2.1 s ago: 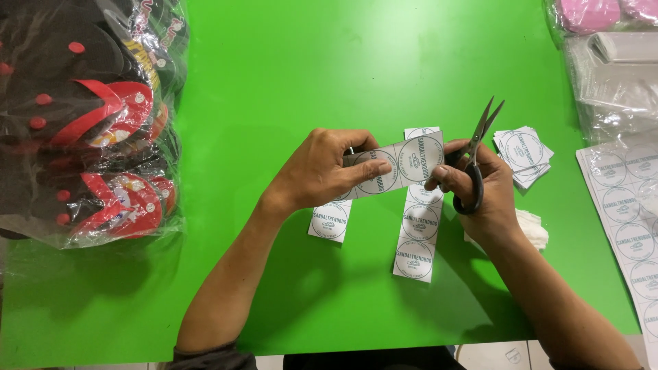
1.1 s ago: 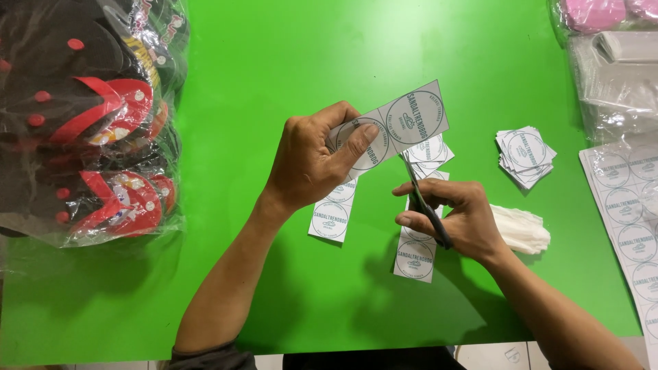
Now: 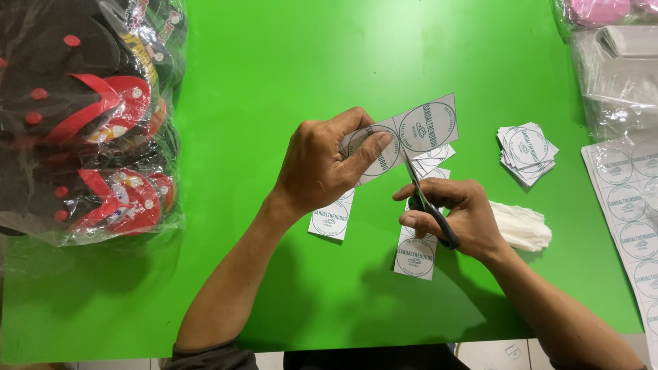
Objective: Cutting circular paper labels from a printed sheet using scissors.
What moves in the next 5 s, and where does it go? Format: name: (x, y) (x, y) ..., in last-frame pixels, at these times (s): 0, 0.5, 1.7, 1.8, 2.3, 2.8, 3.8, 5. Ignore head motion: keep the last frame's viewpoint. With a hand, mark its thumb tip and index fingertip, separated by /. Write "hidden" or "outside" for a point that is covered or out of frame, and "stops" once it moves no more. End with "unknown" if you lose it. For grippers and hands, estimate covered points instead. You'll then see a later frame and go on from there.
printed paper label strip: (397, 139) (398, 136) (399, 135) (399, 135) (400, 135) (399, 135) (407, 142) (409, 149)
left hand: (386, 135)/(375, 149) (387, 134)/(376, 149) (384, 128)/(376, 149) (383, 129)/(376, 149) (384, 128)/(376, 149) (383, 129)/(376, 150) (389, 135)/(381, 154) (396, 140)/(388, 157)

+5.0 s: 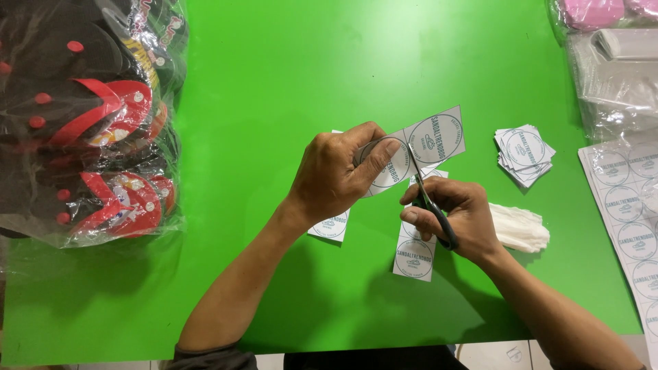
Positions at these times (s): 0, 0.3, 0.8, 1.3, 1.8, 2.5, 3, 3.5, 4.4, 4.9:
printed paper label strip: (406, 151) (407, 150) (406, 149) (411, 153) (413, 155) (412, 156) (416, 161) stops

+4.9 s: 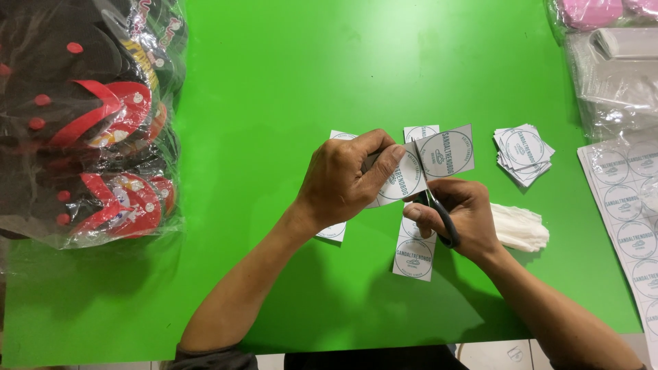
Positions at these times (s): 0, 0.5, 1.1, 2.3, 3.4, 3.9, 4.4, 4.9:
black-handled scissors: (429, 193) (429, 194) (430, 194) (437, 177) (433, 169) (432, 169) (431, 175) (418, 203)
printed paper label strip: (416, 165) (417, 166) (417, 166) (399, 158) (387, 154) (385, 155) (375, 125) (395, 140)
left hand: (397, 147)/(392, 168) (398, 148)/(392, 169) (396, 146)/(391, 169) (383, 147)/(372, 156) (369, 147)/(362, 155) (367, 147)/(360, 154) (359, 121)/(357, 134) (374, 135)/(370, 151)
right hand: (407, 212)/(412, 203) (405, 211)/(412, 205) (405, 210)/(411, 205) (408, 191)/(418, 194) (410, 175)/(416, 178) (410, 176)/(417, 181) (407, 190)/(411, 178) (396, 227)/(398, 205)

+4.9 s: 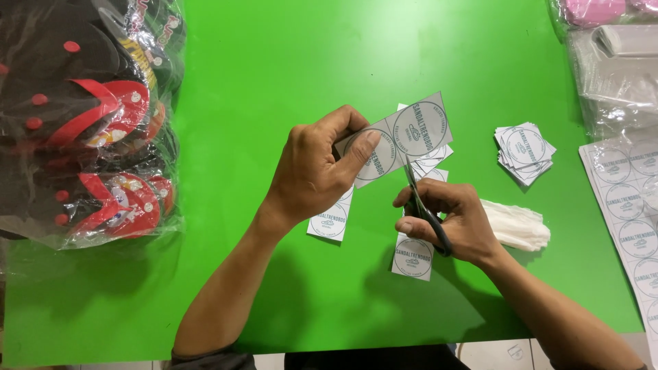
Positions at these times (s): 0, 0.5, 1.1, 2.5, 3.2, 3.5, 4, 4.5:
printed paper label strip: (394, 139) (401, 147) stops
left hand: (373, 134)/(369, 150) (382, 138)/(377, 153) (385, 138)/(379, 151) stops

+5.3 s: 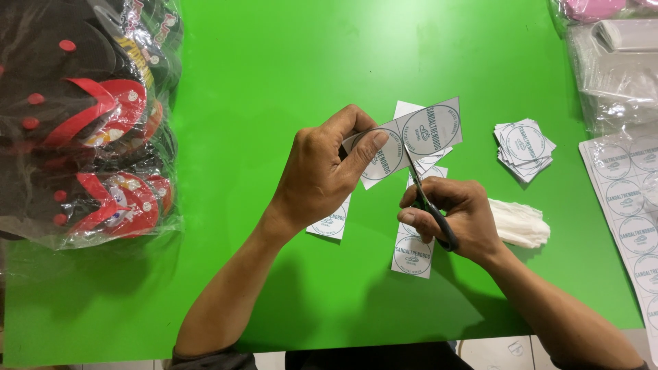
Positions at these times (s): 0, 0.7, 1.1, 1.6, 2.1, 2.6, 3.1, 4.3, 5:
printed paper label strip: (400, 142) (397, 143) (404, 150) (405, 149) (404, 150) (406, 154) (407, 155) (413, 162) (412, 162)
left hand: (382, 132)/(378, 148) (385, 139)/(380, 163) (392, 145)/(386, 166) (392, 146)/(386, 165) (392, 145)/(386, 167) (395, 142)/(391, 166) (395, 144)/(393, 167) (401, 149)/(399, 170) (402, 150)/(400, 169)

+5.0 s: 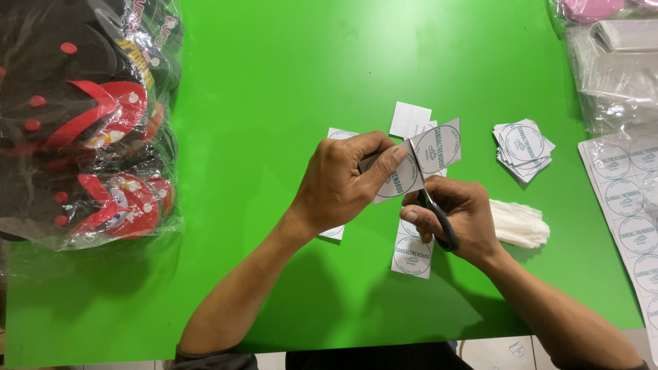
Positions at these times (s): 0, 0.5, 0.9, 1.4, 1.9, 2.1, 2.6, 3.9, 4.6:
black-handled scissors: (425, 192) (422, 192) (423, 193) (424, 193) (417, 185) (437, 168) (442, 162) (463, 114) (494, 120)
printed paper label strip: (410, 162) (406, 164) (395, 173) (394, 174) (382, 164) (372, 153) (392, 168) (394, 147) (393, 148)
left hand: (400, 150)/(399, 169) (396, 146)/(400, 160) (396, 150)/(399, 163) (395, 149)/(399, 162) (382, 138)/(382, 148) (369, 128)/(369, 140) (393, 151)/(397, 148) (389, 160)/(387, 129) (377, 149)/(383, 130)
right hand: (403, 213)/(407, 205) (402, 214)/(405, 205) (401, 214)/(407, 209) (402, 213)/(407, 208) (396, 200)/(404, 199) (409, 182)/(415, 173) (411, 175)/(421, 152) (471, 140)/(477, 100) (421, 139)/(414, 100)

